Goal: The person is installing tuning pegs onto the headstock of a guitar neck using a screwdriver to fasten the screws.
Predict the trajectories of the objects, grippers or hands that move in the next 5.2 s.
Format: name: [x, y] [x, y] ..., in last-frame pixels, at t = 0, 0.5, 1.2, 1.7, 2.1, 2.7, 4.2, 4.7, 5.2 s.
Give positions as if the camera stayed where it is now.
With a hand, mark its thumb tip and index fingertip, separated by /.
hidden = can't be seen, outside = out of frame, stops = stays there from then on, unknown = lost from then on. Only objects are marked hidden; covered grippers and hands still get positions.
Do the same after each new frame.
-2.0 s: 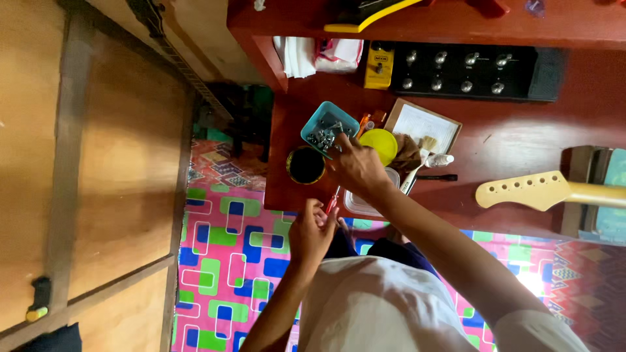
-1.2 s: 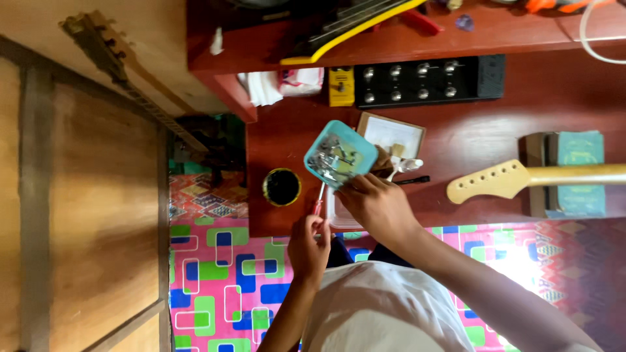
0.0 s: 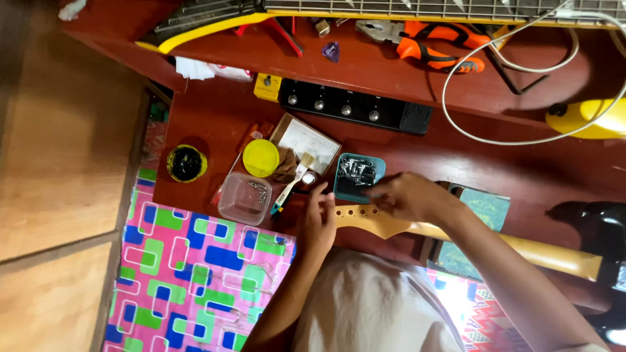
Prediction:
teal plastic container of tuner parts: [359, 178] [361, 178] [337, 218] [294, 244] [283, 222] [289, 213] stops
left hand: [332, 195]/[327, 184] [311, 212]/[318, 207] [300, 203]/[301, 189] [269, 207]/[280, 192] [262, 235]/[264, 221] [259, 231]/[264, 219] [405, 196]/[407, 190] [403, 198]/[402, 192] [401, 194]/[401, 188]
right hand: [373, 206]/[376, 207] [382, 175]/[380, 163] [372, 209]/[370, 195] [324, 244]/[325, 229] [306, 220]/[310, 204] [303, 224]/[296, 226] [416, 219]/[415, 213] [410, 220]/[411, 209] [412, 220]/[411, 208]

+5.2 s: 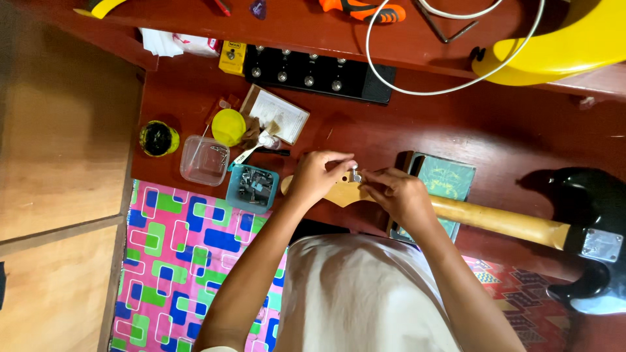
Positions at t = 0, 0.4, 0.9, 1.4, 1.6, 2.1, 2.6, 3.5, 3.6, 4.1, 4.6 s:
left hand: [350, 161]/[352, 156] [253, 186]/[252, 189] [219, 213]/[224, 209] [232, 207]/[241, 193] [232, 200]/[237, 187] [233, 197]/[238, 185] [225, 196]/[233, 186] [234, 190]/[240, 177] [233, 190]/[239, 176] [227, 204]/[230, 194] [168, 189]/[162, 175]
right hand: [364, 188]/[363, 176] [342, 219]/[350, 220] [238, 199]/[239, 203] [241, 189]/[242, 196] [261, 199]/[269, 201] [277, 200]/[277, 203] [284, 202]/[288, 203] [263, 206]/[273, 202] [265, 203]/[274, 200] [262, 205]/[265, 208] [233, 211]/[231, 206]

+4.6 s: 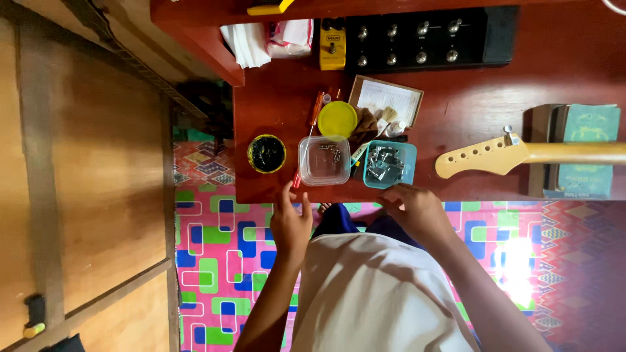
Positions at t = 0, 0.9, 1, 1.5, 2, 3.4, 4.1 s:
red-handled screwdriver: [298, 176] [286, 190] [283, 193] [269, 204] [270, 207] hidden [255, 188]
clear plastic container of screws: [324, 160] [325, 158] [325, 159] [317, 156] [309, 153] stops
small white bottle: [395, 128] [395, 128] [395, 128] [395, 128] [395, 128] [393, 123] [266, 175]
left hand: [301, 197]/[291, 184] [285, 206]/[279, 201] [282, 211]/[275, 205] [257, 224]/[249, 215] [269, 196]/[275, 187] [399, 131]/[395, 111] [273, 178]/[267, 169]
right hand: [385, 203]/[382, 198] [318, 197]/[319, 196] [318, 195]/[320, 195] [313, 195]/[316, 190] [397, 190]/[403, 195] [380, 191]/[382, 190] [382, 195]/[384, 195]

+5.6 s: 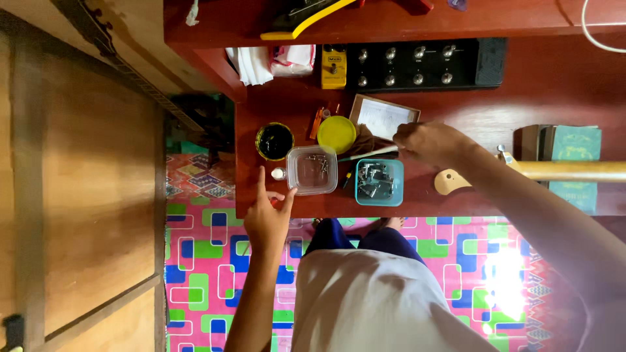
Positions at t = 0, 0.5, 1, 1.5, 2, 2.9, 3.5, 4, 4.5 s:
red-handled screwdriver: hidden [289, 217] [484, 216] [553, 193] [576, 175] [602, 168] [512, 171] [510, 168] [531, 165]
white-handled paintbrush: [377, 152] [392, 117] [397, 113] stops
chrome tuning peg: [502, 153] [502, 153] [502, 153] [502, 153] [502, 153] [502, 153] [505, 150] [505, 150] [524, 145]
left hand: [294, 191]/[264, 168] [306, 204]/[279, 185] [518, 206]/[518, 194] [596, 190]/[595, 188] [616, 161]/[606, 154] [623, 150]/outside [518, 166]/[524, 158] [516, 161]/[520, 160] [545, 154]/[549, 143]
right hand: [403, 153]/[404, 145] [427, 128]/[428, 126] [544, 199]/[549, 196] [613, 191]/outside outside [598, 159]/[602, 141] [529, 165]/[545, 156] [527, 165]/[538, 157] [530, 164]/[548, 151]

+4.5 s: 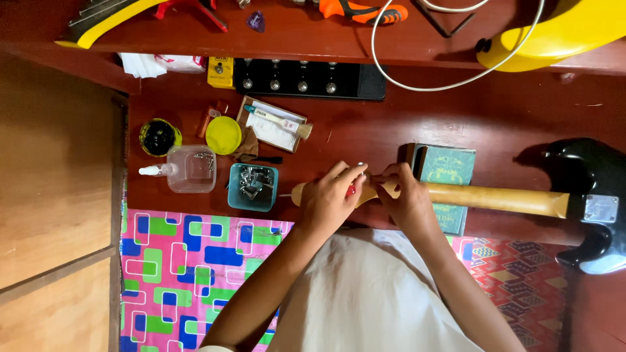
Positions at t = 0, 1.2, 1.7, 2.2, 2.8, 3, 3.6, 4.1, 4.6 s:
red-handled screwdriver: [349, 191] [435, 192] [430, 189] [427, 189] [424, 185] [421, 184] [416, 185] [411, 186] [406, 177]
left hand: [363, 181]/[368, 171] [371, 184]/[374, 182] [369, 179]/[371, 179] [367, 181]/[370, 180] [367, 183]/[371, 179] [369, 183]/[373, 178] [428, 192]/[432, 188] [411, 193]/[419, 182] [419, 186]/[421, 172]
right hand: [375, 186]/[387, 175] [436, 186]/[420, 195] [429, 181]/[414, 191] [422, 182]/[411, 190] [419, 180]/[408, 185] [404, 181]/[405, 176] [403, 190]/[408, 195] [395, 190]/[403, 183] [400, 187]/[407, 177]

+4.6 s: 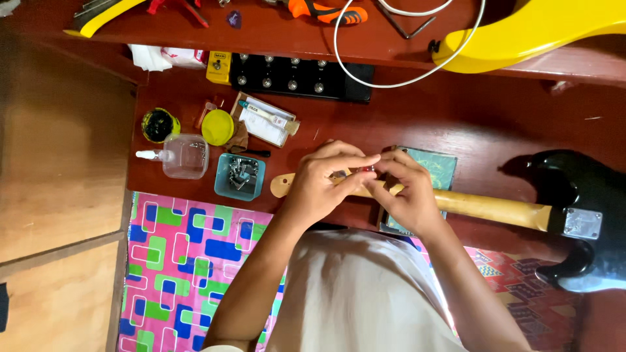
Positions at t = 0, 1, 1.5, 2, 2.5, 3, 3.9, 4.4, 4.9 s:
red-handled screwdriver: [367, 169] [365, 168] [370, 172] [370, 173] [364, 171] [366, 170] [242, 140] [186, 169] [168, 170]
left hand: [374, 177]/[375, 163] [354, 172]/[366, 158] [359, 175]/[368, 164] [365, 179]/[374, 169] [374, 187]/[375, 165] [372, 178]/[373, 164] [248, 149]/[264, 133] [189, 169]/[196, 161] [176, 167]/[187, 160]
right hand: [365, 181]/[371, 171] [357, 175]/[369, 171] [367, 179]/[377, 181] [368, 172]/[379, 177] [358, 174]/[374, 174] [365, 173]/[377, 173] [359, 167]/[365, 148] [244, 179]/[237, 179] [222, 183]/[230, 179]

